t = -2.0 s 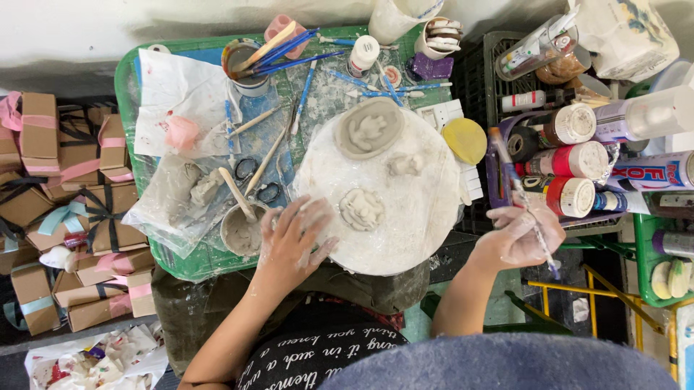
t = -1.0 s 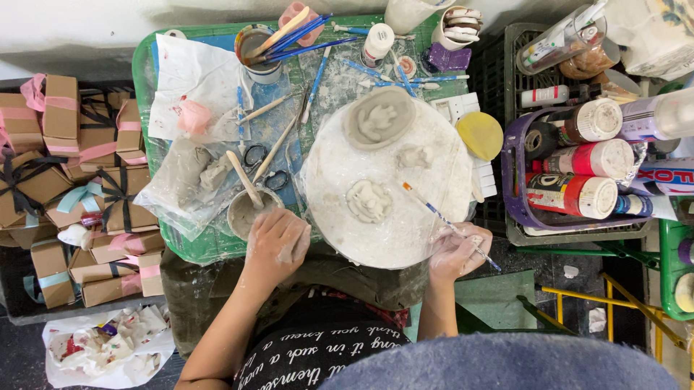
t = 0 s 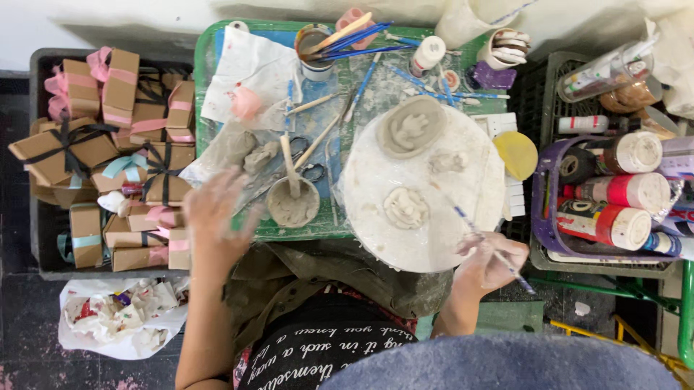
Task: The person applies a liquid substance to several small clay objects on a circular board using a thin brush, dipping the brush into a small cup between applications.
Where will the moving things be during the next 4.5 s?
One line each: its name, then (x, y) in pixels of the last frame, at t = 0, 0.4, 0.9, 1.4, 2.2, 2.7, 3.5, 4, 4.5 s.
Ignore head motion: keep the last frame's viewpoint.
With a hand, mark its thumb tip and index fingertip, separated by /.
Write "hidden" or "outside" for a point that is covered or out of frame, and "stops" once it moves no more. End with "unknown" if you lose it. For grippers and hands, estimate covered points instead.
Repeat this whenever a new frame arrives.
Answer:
thin blue paintbrush: (483, 238) (320, 221) (316, 225) (486, 234) (478, 222) (468, 215) (473, 218) (463, 217) (480, 217)
left hand: (256, 210)/(241, 176) (307, 223)/(269, 178) (307, 224)/(266, 178) (329, 237)/(310, 212) (382, 236)/(378, 197) (378, 222)/(371, 181) (385, 221)/(373, 174) (383, 217)/(371, 171) (384, 216)/(372, 171)
right hand: (486, 244)/(491, 242) (313, 222)/(319, 216) (311, 227)/(314, 220) (484, 230)/(479, 227) (480, 220)/(471, 217) (474, 214)/(467, 211) (465, 213)/(460, 207) (464, 211)/(454, 210) (477, 210)/(465, 209)

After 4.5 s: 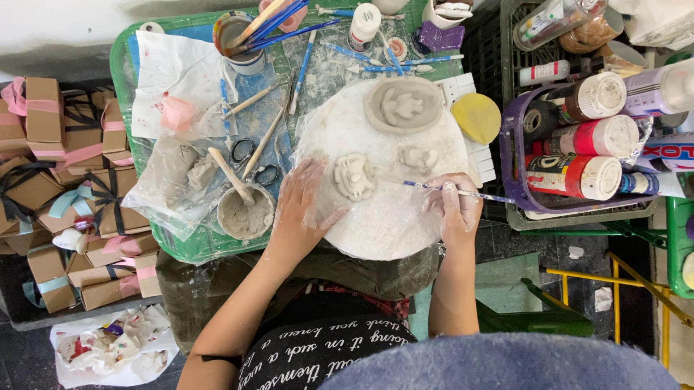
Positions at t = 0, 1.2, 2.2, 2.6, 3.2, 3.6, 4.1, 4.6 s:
thin blue paintbrush: (447, 190) (432, 200) (268, 224) (382, 214) (429, 214) (428, 214) (443, 212) (435, 215)
left hand: (346, 209)/(322, 165) (343, 208)/(321, 167) (173, 251)/(193, 197) (238, 238)/(226, 207) (358, 211)/(337, 164) stops
right hand: (442, 184)/(430, 185) (433, 194)/(419, 190) (251, 223)/(252, 216) (381, 211)/(374, 209) (431, 214)/(427, 210) (434, 212)/(429, 208) (438, 212)/(433, 208) (432, 217)/(426, 214)

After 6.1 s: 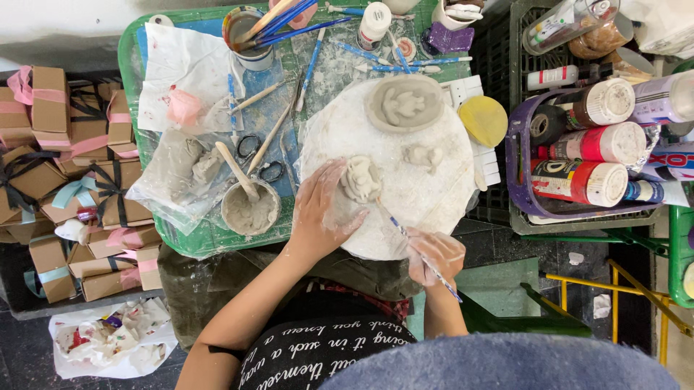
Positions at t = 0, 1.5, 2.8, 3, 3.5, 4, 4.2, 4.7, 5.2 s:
thin blue paintbrush: (418, 250) (431, 218) (426, 223) (433, 229) (422, 226) (427, 225) (433, 228) (425, 235) (433, 239)
left hand: (365, 211)/(341, 166) (364, 213)/(341, 167) (364, 214)/(341, 167) (364, 216)/(341, 167) (366, 215)/(338, 168) (368, 217)/(338, 170) (368, 218)/(338, 171) (367, 228)/(340, 183) (364, 230)/(344, 185)
right hand: (417, 239)/(418, 234) (430, 217)/(427, 213) (425, 222)/(422, 218) (428, 224)/(424, 221) (425, 224)/(421, 220) (427, 223)/(424, 218) (430, 225)/(426, 222) (427, 231)/(423, 228) (437, 237)/(433, 234)

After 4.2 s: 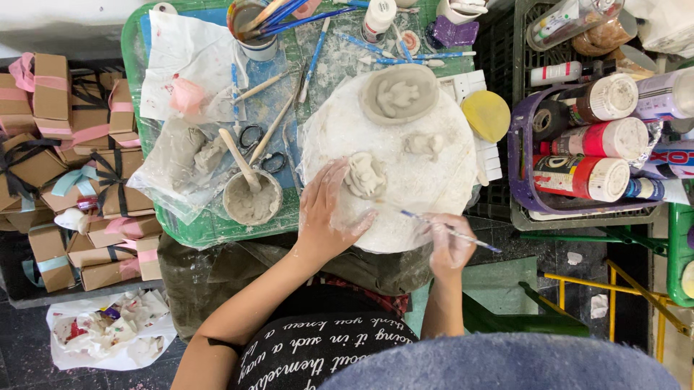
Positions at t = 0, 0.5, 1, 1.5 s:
thin blue paintbrush: (438, 225) (429, 232) (437, 237) (453, 235)
left hand: (373, 213)/(344, 165) (372, 223)/(346, 177) (368, 225)/(350, 180) (368, 234)/(352, 185)
right hand: (435, 222)/(431, 219) (431, 228)/(428, 225) (441, 235)/(437, 231) (459, 233)/(454, 230)

